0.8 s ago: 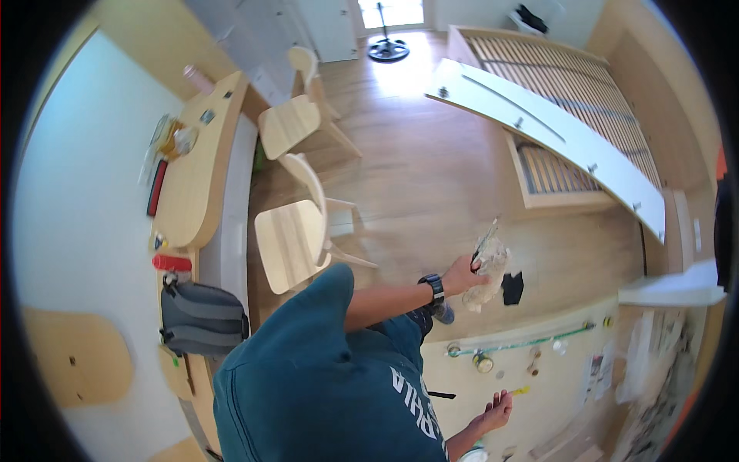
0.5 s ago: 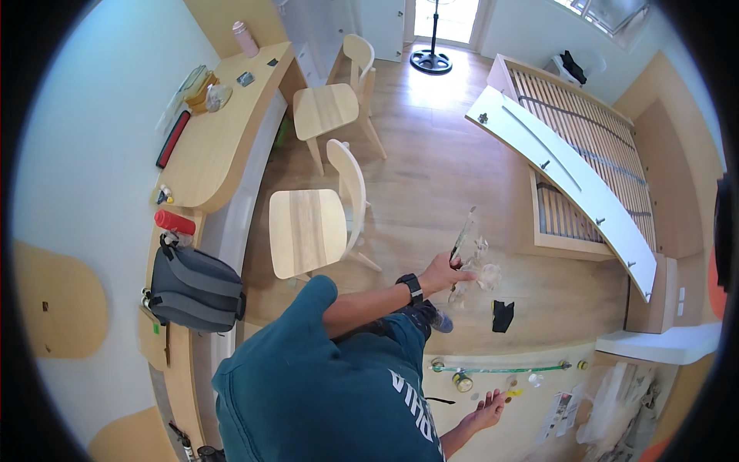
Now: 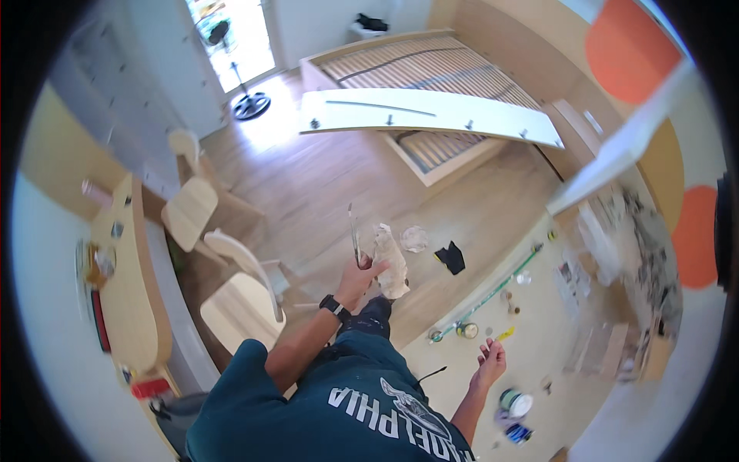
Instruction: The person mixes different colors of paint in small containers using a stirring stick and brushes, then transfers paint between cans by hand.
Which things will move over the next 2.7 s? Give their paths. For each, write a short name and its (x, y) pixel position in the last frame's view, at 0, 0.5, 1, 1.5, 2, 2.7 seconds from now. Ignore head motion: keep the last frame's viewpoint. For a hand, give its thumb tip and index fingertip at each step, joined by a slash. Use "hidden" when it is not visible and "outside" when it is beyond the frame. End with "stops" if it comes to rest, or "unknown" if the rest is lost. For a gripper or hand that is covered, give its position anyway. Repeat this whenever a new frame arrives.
scissors: (356, 240) (453, 240) (538, 237) (570, 337) (594, 416) outside
crumpled cream rag: (390, 263) (468, 274) (530, 270) (549, 362) (574, 436) outside
yellow stirring stick: (505, 335) (505, 387) (475, 432) (396, 428) outside outside
left hand: (387, 262)/(364, 267) (466, 262)/(450, 254) (533, 263)/(526, 247) (557, 355)/(559, 339) (580, 429)/(584, 419) outside
right hand: (496, 343)/(493, 343) (498, 391)/(493, 390) (468, 429)/(462, 428) (398, 424)/(395, 419) outside outside

